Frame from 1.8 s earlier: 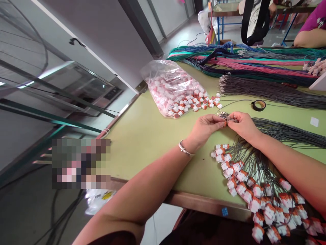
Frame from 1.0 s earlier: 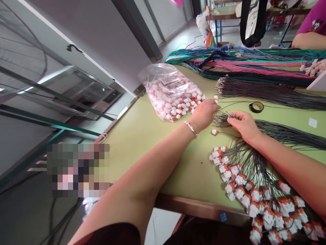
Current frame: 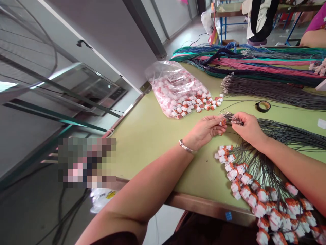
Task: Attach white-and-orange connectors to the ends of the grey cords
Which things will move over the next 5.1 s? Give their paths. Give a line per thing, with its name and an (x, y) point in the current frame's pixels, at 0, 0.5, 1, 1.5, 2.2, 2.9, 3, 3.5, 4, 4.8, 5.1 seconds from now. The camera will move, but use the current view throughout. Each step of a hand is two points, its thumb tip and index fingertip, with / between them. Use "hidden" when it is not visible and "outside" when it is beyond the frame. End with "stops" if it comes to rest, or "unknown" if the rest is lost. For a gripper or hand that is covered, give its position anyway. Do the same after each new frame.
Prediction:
white-and-orange connector: (223, 122) (223, 123) (225, 124) (225, 125) (228, 144) (225, 143) stops
white-and-orange connector: hidden hidden hidden hidden hidden hidden (212, 108) (219, 120) (222, 121) (225, 123) (230, 123)
left hand: (223, 117)/(224, 122) (224, 116)/(223, 123) (227, 118)/(225, 124) (228, 119)/(225, 126) (236, 140)/(231, 144) (215, 112)/(216, 113) (213, 114)/(216, 112) (219, 115)/(219, 118) (221, 121)/(224, 116) (224, 123)/(224, 120) (230, 126)/(228, 124)
right hand: (234, 125)/(234, 126) (233, 127)/(234, 126) (231, 128)/(232, 128) (232, 129)/(232, 128) (230, 117)/(234, 121) (231, 123)/(233, 125) (230, 123)/(233, 126) (226, 124)/(228, 127) (227, 124)/(229, 128) (228, 126)/(233, 130) (228, 123)/(233, 128)

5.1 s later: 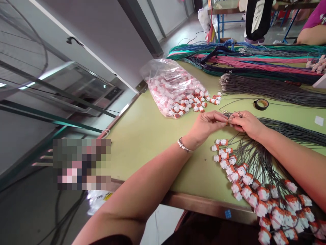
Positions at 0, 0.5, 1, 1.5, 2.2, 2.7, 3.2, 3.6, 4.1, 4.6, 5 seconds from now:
white-and-orange connector: (228, 121) (225, 121) (224, 121) (227, 121) (222, 138) stops
white-and-orange connector: hidden hidden hidden hidden hidden (212, 109) (220, 115) (222, 121) (223, 122) (226, 122) (227, 122)
left hand: (228, 125)/(226, 122) (224, 122)/(223, 118) (225, 121)/(223, 118) (229, 122)/(226, 120) (220, 96)/(221, 93) (213, 110)/(215, 109) (221, 114)/(221, 111) (222, 117)/(222, 118) (224, 122)/(222, 119) (227, 123)/(224, 121) (228, 123)/(224, 122)
right hand: (226, 122)/(231, 127) (229, 122)/(231, 124) (231, 122)/(231, 124) (230, 121)/(232, 123) (231, 117)/(233, 118) (230, 118)/(232, 120) (231, 119)/(235, 121) (230, 119)/(235, 124) (231, 123)/(234, 126) (231, 123)/(232, 124) (231, 124)/(231, 126)

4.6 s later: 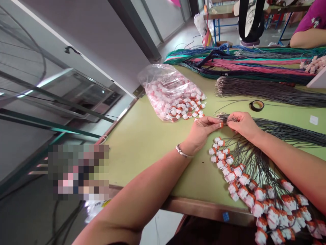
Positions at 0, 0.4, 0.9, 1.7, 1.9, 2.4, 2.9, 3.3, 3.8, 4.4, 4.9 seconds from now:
white-and-orange connector: (222, 125) (223, 124) (224, 125) (222, 124) (223, 125) (224, 124) (223, 128) (231, 151) (225, 141) stops
white-and-orange connector: hidden hidden hidden hidden hidden (195, 121) (195, 121) (195, 121) (203, 122) (215, 123) (217, 124)
left hand: (223, 125)/(220, 123) (223, 126)/(220, 124) (225, 126)/(222, 125) (222, 126)/(218, 126) (223, 127)/(219, 126) (224, 127)/(221, 128) (224, 129)/(221, 129) (224, 145)/(230, 148) (203, 120)/(207, 122) (216, 124)/(216, 121) (221, 126)/(218, 123)

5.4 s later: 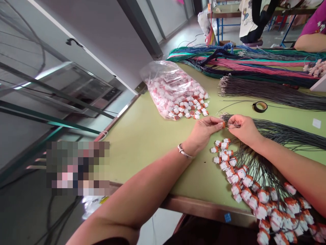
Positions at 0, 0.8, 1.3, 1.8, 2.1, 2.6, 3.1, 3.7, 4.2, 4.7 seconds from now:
white-and-orange connector: (223, 125) (228, 143) (218, 138) stops
white-and-orange connector: hidden hidden hidden (200, 113) (218, 127) (217, 126) (221, 127) (221, 128) (224, 128) (223, 127)
left hand: (225, 126)/(222, 123) (230, 143)/(231, 143) (198, 119)/(204, 121) (203, 114)/(207, 115) (223, 122)/(221, 126) (220, 119)/(217, 123) (223, 125)/(222, 124) (224, 127)/(220, 127) (228, 128)/(224, 127) (227, 126)/(222, 127)
right hand: (230, 127)/(230, 127) (229, 121)/(231, 123) (228, 138)/(225, 132) (230, 123)/(231, 124) (229, 126)/(231, 128) (226, 129)/(230, 135) (229, 129)/(228, 133) (226, 130)/(227, 134) (227, 129)/(229, 132) (228, 128)/(229, 129)

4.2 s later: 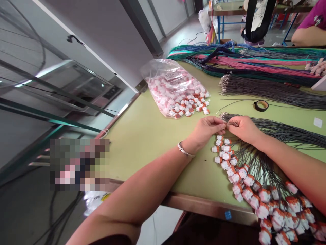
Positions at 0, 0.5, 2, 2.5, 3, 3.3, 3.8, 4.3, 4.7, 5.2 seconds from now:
white-and-orange connector: (225, 127) (224, 125) (215, 138) stops
white-and-orange connector: (206, 111) (206, 111) (213, 117) (221, 122) (221, 123) (222, 126) (222, 121) (223, 126) stops
left hand: (229, 126)/(224, 125) (228, 125)/(223, 125) (216, 116)/(216, 112) (221, 122)/(225, 118) (221, 122)/(223, 119) (226, 127)/(227, 125) (222, 120)/(225, 119) (225, 125)/(227, 121) (228, 125)/(229, 123) (230, 126)/(230, 123)
right hand: (227, 127)/(230, 131) (229, 127)/(230, 127) (231, 122)/(233, 121) (229, 125)/(232, 128) (227, 125)/(231, 126) (227, 129)/(231, 131) (232, 126)/(233, 127) (233, 128)/(233, 128) (231, 129)/(231, 129) (229, 129)/(230, 129)

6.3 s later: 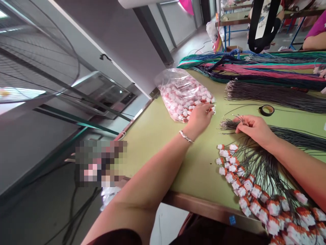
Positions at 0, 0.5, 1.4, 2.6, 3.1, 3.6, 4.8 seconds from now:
white-and-orange connector: hidden (210, 105) (226, 127) (228, 129) (232, 131) (232, 130) (218, 143)
left hand: (213, 113)/(215, 109) (211, 114)/(212, 115) (226, 123)/(230, 123) (229, 128)/(227, 127) (234, 133)/(230, 131) (232, 130)/(229, 128) (200, 117)/(200, 116)
right hand: (237, 127)/(235, 126) (235, 127)/(236, 132) (236, 131)/(239, 135) (236, 131)/(239, 136) (237, 133)/(236, 137) (236, 130)/(236, 131) (235, 123)/(235, 121)

